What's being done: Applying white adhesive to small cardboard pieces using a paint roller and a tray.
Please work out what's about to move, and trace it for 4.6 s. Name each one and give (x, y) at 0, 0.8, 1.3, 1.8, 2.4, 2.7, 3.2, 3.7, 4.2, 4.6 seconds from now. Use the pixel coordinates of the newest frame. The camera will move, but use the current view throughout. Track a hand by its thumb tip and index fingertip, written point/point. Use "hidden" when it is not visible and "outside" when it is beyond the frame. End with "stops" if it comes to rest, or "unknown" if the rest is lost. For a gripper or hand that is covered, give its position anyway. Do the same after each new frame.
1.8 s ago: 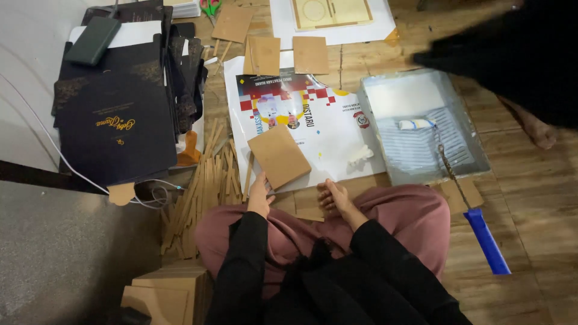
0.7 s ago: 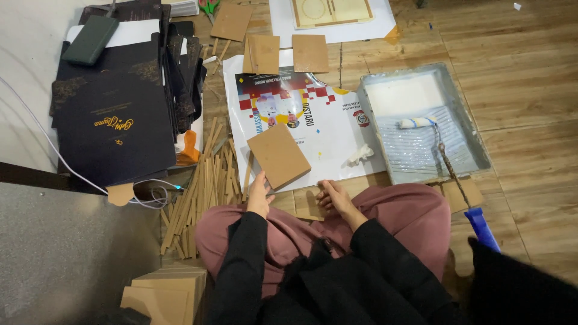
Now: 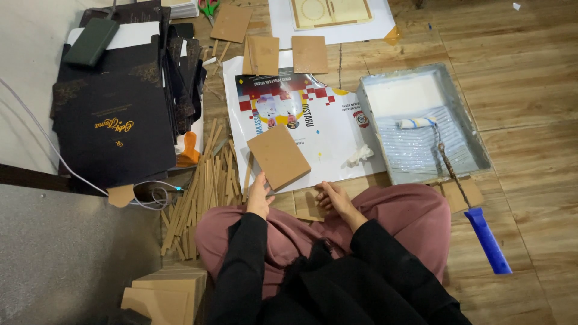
paint roller with blue handle: (461, 193) (461, 193) (461, 193) (461, 193) (461, 193) (461, 193) (461, 193) (461, 193) (457, 179) (457, 182)
left hand: (262, 168)/(261, 174) (256, 153)/(254, 156) (255, 141)/(249, 149) (258, 143)/(253, 154) (263, 142)/(254, 152) (262, 146)/(252, 153) (262, 144)/(253, 149) (266, 173)/(252, 167) (271, 173)/(264, 167) (269, 174)/(261, 170)
right hand: (324, 182)/(317, 186) (317, 159)/(315, 157) (302, 151)/(303, 155) (301, 152)/(304, 154) (299, 148)/(301, 152) (300, 147)/(302, 149) (301, 149)/(302, 150) (340, 149)/(347, 141) (460, 178)/(467, 179) (450, 179)/(465, 181)

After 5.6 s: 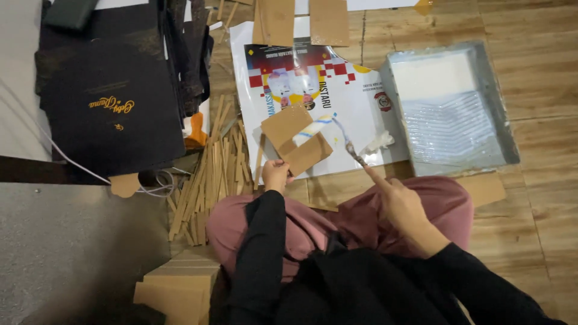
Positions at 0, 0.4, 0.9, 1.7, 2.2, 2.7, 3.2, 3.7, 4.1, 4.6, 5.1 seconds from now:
paint roller with blue handle: (372, 175) (342, 159) (392, 162) (499, 178) (486, 166) (486, 166) (486, 166) (486, 166) (494, 168) (482, 152) (357, 165)
small cardboard piece: (296, 141) (297, 138) (297, 142) (296, 143) (296, 140) (298, 135) (363, 19) (374, 25) stops
left hand: (287, 165)/(282, 162) (286, 163)/(282, 162) (269, 159)/(270, 156) (269, 149)/(279, 150) (274, 146)/(274, 151) (278, 138)/(271, 135) (264, 129)/(267, 121) (265, 134)/(271, 127) (276, 140)/(277, 135) (283, 149)/(283, 145) (256, 137)/(277, 144)
right hand: (385, 192)/(366, 168) (360, 174)/(342, 152) (412, 185)/(392, 155) (503, 190)/(504, 162) (329, 150)/(330, 148) (330, 158)/(328, 148) (387, 50)/(390, 41) (461, 85)/(459, 78) (475, 178)/(491, 174) (479, 174)/(475, 148) (363, 175)/(342, 148)

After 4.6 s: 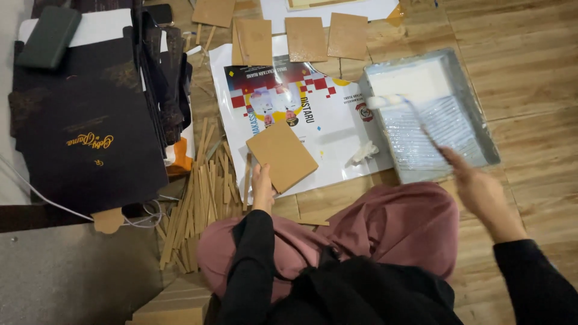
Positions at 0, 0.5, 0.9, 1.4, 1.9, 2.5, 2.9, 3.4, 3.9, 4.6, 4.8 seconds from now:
paint roller with blue handle: (447, 158) (333, 181) (372, 206) (329, 166) (348, 177) (372, 197) (332, 169) (345, 181) (381, 209) (396, 212) (448, 181)
left hand: (266, 166)/(266, 161) (237, 157)/(260, 160) (225, 163)/(245, 159) (230, 165)/(255, 168) (233, 164)/(259, 166) (230, 163)/(256, 165) (222, 171)/(246, 167) (216, 179)/(233, 172) (215, 179)/(233, 172) (216, 175)/(239, 164) (227, 172)/(249, 161)
right hand: (456, 173)/(449, 147) (345, 184)/(322, 160) (387, 216)/(361, 190) (337, 169)/(313, 149) (357, 187)/(333, 163) (380, 205)/(356, 184) (337, 169)/(314, 150) (348, 182)/(322, 163) (380, 206)/(356, 190) (393, 218)/(371, 197) (450, 187)/(438, 158)

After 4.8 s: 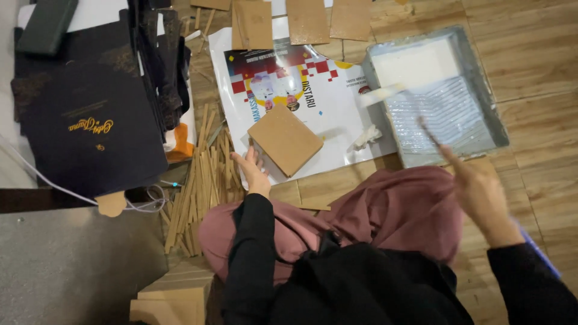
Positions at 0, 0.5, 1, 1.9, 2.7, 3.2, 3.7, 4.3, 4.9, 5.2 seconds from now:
paint roller with blue handle: (456, 167) (475, 172) (396, 190) (478, 157) (471, 167) stops
stack of cardboard pieces: (285, 141) (319, 135) (323, 129) (335, 126) stops
left hand: (231, 155)/(253, 145) (268, 135)/(288, 131) (309, 174)/(291, 145) (254, 161)/(249, 160) (240, 157)/(235, 155) (285, 168)/(274, 165) (276, 172)/(280, 178) (256, 182)/(256, 187) (270, 191)/(272, 190) (277, 188)/(275, 191)
right hand: (457, 175)/(447, 145) (483, 188)/(479, 154) (409, 207)/(398, 177) (472, 161)/(490, 136) (366, 153)/(367, 151) (367, 157)/(367, 151) (366, 156)/(365, 157) (367, 173)/(363, 174) (372, 164)/(372, 167) (389, 162)/(391, 164)

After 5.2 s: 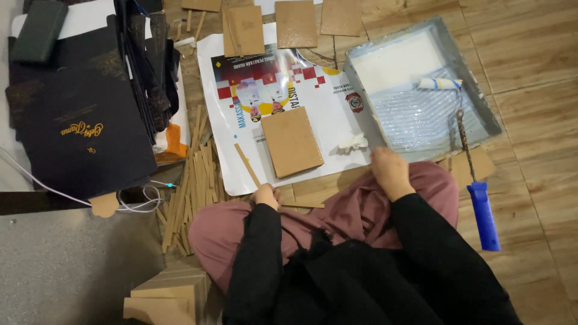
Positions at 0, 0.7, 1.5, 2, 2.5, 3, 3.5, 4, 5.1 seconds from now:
stack of cardboard pieces: (293, 143) (293, 143) (293, 143) (293, 143) (293, 143) (292, 152) (290, 151) (288, 131) (288, 126)
left hand: (270, 187)/(268, 190) (288, 183)/(286, 188) (235, 164)/(225, 154) (230, 172)/(224, 163) (261, 165)/(263, 158) (275, 187)/(275, 181) (259, 151)/(268, 169) (252, 138)/(266, 150) (283, 166)/(266, 136)
right hand: (377, 156)/(379, 158) (385, 150)/(391, 151) (351, 162)/(351, 162) (355, 174)/(354, 177) (333, 134)/(329, 128) (318, 126)/(311, 126) (329, 161)/(323, 167) (329, 146)/(319, 152) (454, 163)/(467, 162)

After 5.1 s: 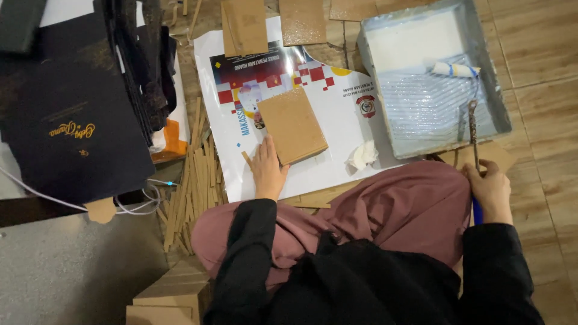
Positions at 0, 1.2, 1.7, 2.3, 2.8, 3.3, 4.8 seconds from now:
paint roller with blue handle: (476, 158) (497, 152) (488, 154) (478, 151) (484, 156) stops
crumpled white tissue: (363, 156) (363, 156) (363, 156) (363, 156) (354, 168) (350, 171) (352, 158)
left hand: (287, 167)/(269, 137) (290, 165)/(265, 135) (289, 165)/(265, 135) (283, 168)/(259, 138) (267, 170)/(256, 135) (266, 170)/(253, 136) (260, 152)/(269, 154)
right hand: (469, 166)/(483, 165) (493, 173)/(502, 144) (491, 173)/(492, 147) (471, 133)/(464, 128) (354, 174)/(355, 166) (351, 173)/(353, 168) (356, 155)/(355, 151)

